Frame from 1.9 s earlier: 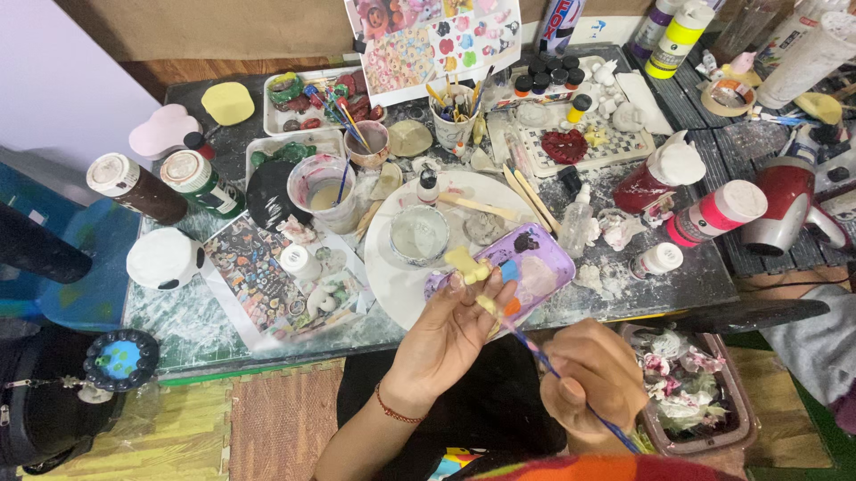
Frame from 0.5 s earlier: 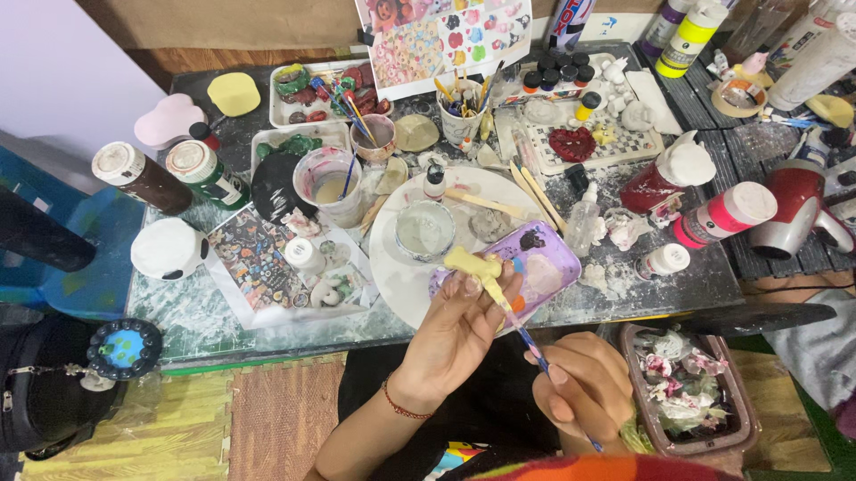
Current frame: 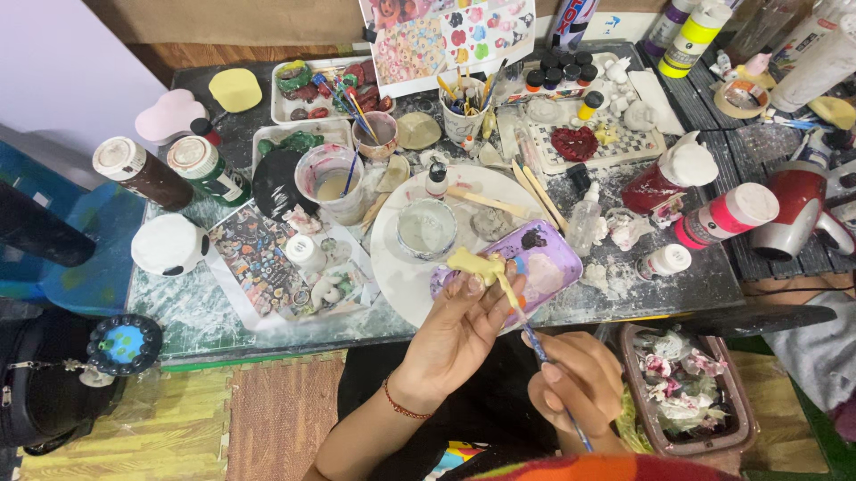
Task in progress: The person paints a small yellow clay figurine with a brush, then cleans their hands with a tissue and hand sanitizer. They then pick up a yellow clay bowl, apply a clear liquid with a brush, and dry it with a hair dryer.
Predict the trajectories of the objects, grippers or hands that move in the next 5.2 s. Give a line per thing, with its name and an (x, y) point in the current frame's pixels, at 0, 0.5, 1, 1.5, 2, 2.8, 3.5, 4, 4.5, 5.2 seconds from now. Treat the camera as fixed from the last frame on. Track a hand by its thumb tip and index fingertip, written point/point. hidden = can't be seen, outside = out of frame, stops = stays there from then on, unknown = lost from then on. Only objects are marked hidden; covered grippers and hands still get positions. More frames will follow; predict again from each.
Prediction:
yellow bone-shaped clay figurine: (475, 263) (476, 265) (471, 262) (471, 262) (467, 264) (466, 270) (464, 290) (467, 298) (469, 299) (475, 308)
blue-handled paintbrush: (546, 361) (536, 362) (545, 364) (546, 365) (553, 370) (571, 372) (571, 381) (587, 379) (587, 380) (599, 383)
left hand: (477, 283)/(493, 262) (476, 282)/(494, 264) (476, 283)/(490, 260) (476, 281)/(488, 260) (477, 284)/(475, 259) (478, 287)/(466, 253) (489, 311)/(445, 262) (489, 318)/(441, 274) (491, 321)/(442, 275) (497, 328)/(444, 285)
right hand: (544, 376)/(558, 362) (528, 372)/(538, 353) (551, 381)/(558, 360) (556, 378)/(559, 362) (562, 378)/(569, 366) (601, 416)/(596, 377) (613, 413)/(604, 382) (624, 406)/(609, 378) (621, 419)/(609, 382) (637, 413)/(619, 379)

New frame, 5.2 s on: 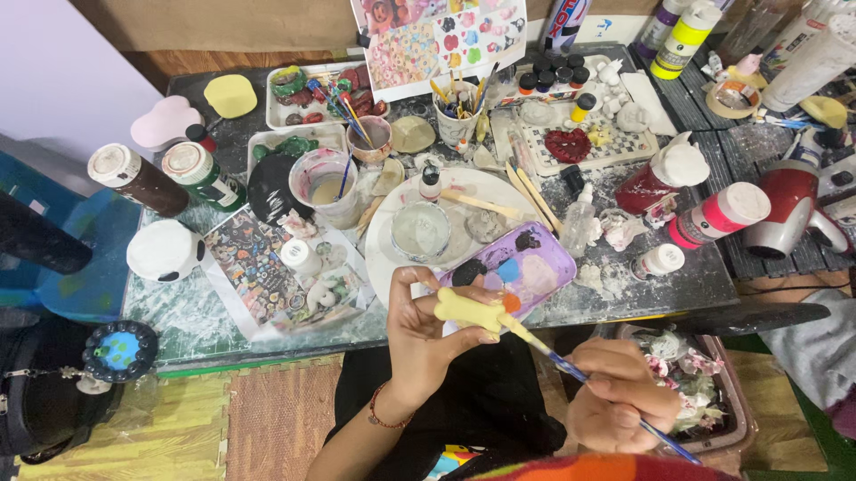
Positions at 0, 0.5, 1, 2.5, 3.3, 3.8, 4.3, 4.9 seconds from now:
yellow bone-shaped clay figurine: (469, 311) (465, 297) (466, 285) (440, 297) (439, 298) (446, 322) stops
blue-handled paintbrush: (594, 385) (587, 388) (547, 384) (607, 357) (610, 360) (551, 310) (547, 296) (550, 376)
left hand: (491, 331)/(438, 288) (489, 321)/(452, 271) (473, 306)/(474, 273) (408, 302)/(426, 270) (420, 344)/(412, 308) (393, 377)/(408, 332) (401, 367)/(403, 333) (402, 350)/(410, 329)
right hand: (631, 414)/(614, 380) (630, 416)/(616, 388) (547, 380)/(560, 385) (585, 335)/(573, 322) (651, 378)/(621, 351) (580, 300)/(555, 305) (560, 279)/(539, 295) (547, 378)/(529, 352)

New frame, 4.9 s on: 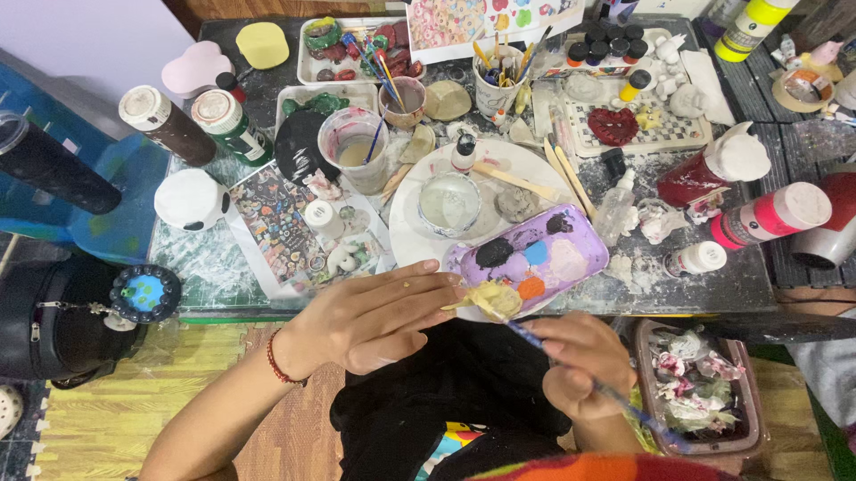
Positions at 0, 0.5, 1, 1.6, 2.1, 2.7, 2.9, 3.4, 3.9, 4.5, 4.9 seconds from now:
yellow bone-shaped clay figurine: (476, 295) (479, 287) (477, 279) (464, 264) (389, 193) (139, 33) (125, 28) (125, 89) (118, 90) (124, 93) (132, 97)
blue-handled paintbrush: (575, 367) (584, 377) (559, 352) (554, 281) (569, 275) stops
left hand: (428, 326)/(438, 306) (436, 319)/(442, 289) (445, 298)/(444, 281) (431, 283)/(436, 270) (359, 218)/(356, 188) (119, 24)/outside (92, 28)/(13, 1) (98, 96)/(46, 103) (94, 99)/(49, 112) (97, 102)/(39, 98) (45, 107)/(14, 106)
right hand: (574, 370)/(556, 341) (588, 369)/(573, 345) (559, 369)/(552, 343) (581, 269)/(580, 256) (559, 230)/(576, 192) (336, 75)/(323, 47) (293, 72)/(281, 51) (294, 88)/(284, 70) (298, 97)/(292, 83) (296, 108)/(297, 100) (298, 104)/(299, 95)

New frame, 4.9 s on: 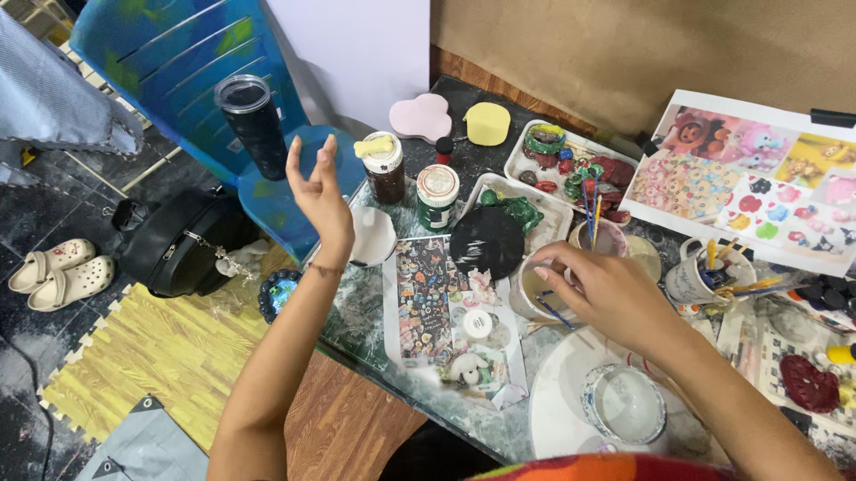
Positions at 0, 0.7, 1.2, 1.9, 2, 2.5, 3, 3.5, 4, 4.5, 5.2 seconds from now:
purple paint palette tray: outside outside outside outside outside (653, 359) (576, 128) (556, 140) (573, 166) (564, 166) (564, 166)
left hand: (323, 153)/(300, 137) (558, 318)/(546, 270) outside/(648, 480) outside outside (557, 305)/(563, 306) (511, 78)/(518, 91) (534, 90)/(521, 106) (553, 147)/(538, 100) (602, 256)/(607, 215) (527, 353)/(506, 282)
right hand: (539, 277)/(538, 261) (676, 390)/(674, 367) outside outside outside (837, 423)/(791, 425) (681, 145)/(660, 159) (614, 143)/(626, 161) (640, 148)/(648, 140) (699, 244)/(681, 219) (642, 417)/(626, 375)

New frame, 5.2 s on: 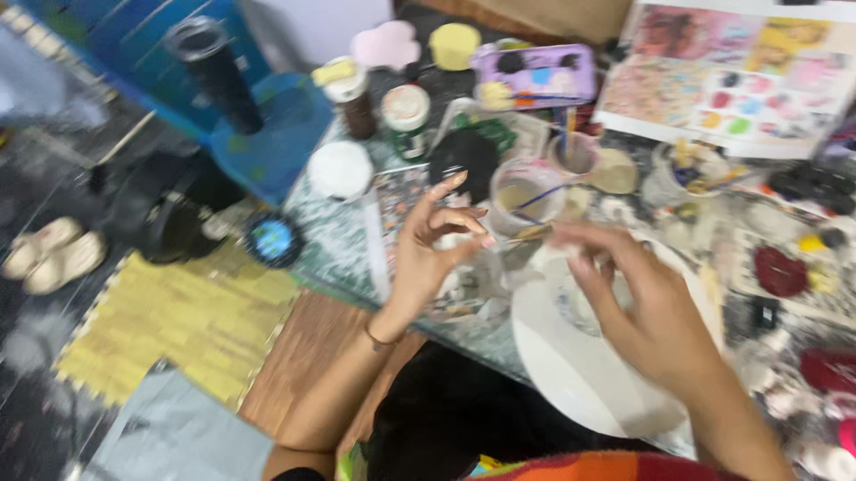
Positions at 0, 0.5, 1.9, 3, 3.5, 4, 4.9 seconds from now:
crumpled paint-stained tissue: (464, 212) (464, 212) (424, 177) outside outside outside outside
left hand: (485, 243)/(461, 178) (435, 287)/(398, 238) (421, 188)/(423, 174) outside outside outside outside
right hand: (579, 269)/(565, 235) (524, 326)/(521, 299) (674, 437)/(679, 418) outside outside outside outside

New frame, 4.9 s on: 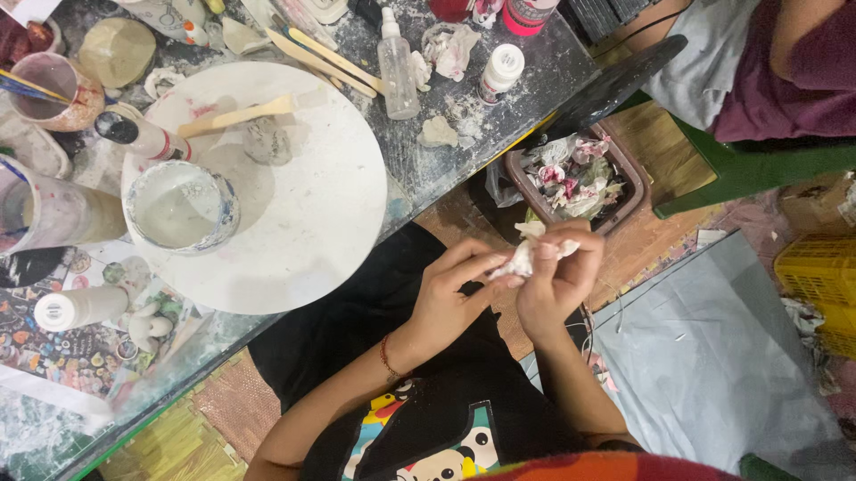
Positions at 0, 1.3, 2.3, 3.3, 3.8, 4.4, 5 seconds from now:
crumpled paint-stained tissue: (531, 257) (509, 240) (543, 173) (469, 101) (477, 97) (489, 91) (489, 91)
small clear spray bottle: (396, 67) (396, 67) (396, 67) (396, 67) (397, 59) (505, 162) (522, 251)
left hand: (512, 283)/(512, 252) (480, 276)/(457, 210) (483, 230)/(485, 178) (445, 197)/(426, 154) (441, 206)/(433, 168) (422, 182)/(435, 133) (425, 143)/(483, 97)
right hand: (544, 239)/(554, 239) (504, 237)/(508, 234) (535, 180)/(532, 162) (476, 121)/(485, 96) (389, 79)/(428, 33) (543, 166)/(531, 111) (523, 258)/(562, 165)

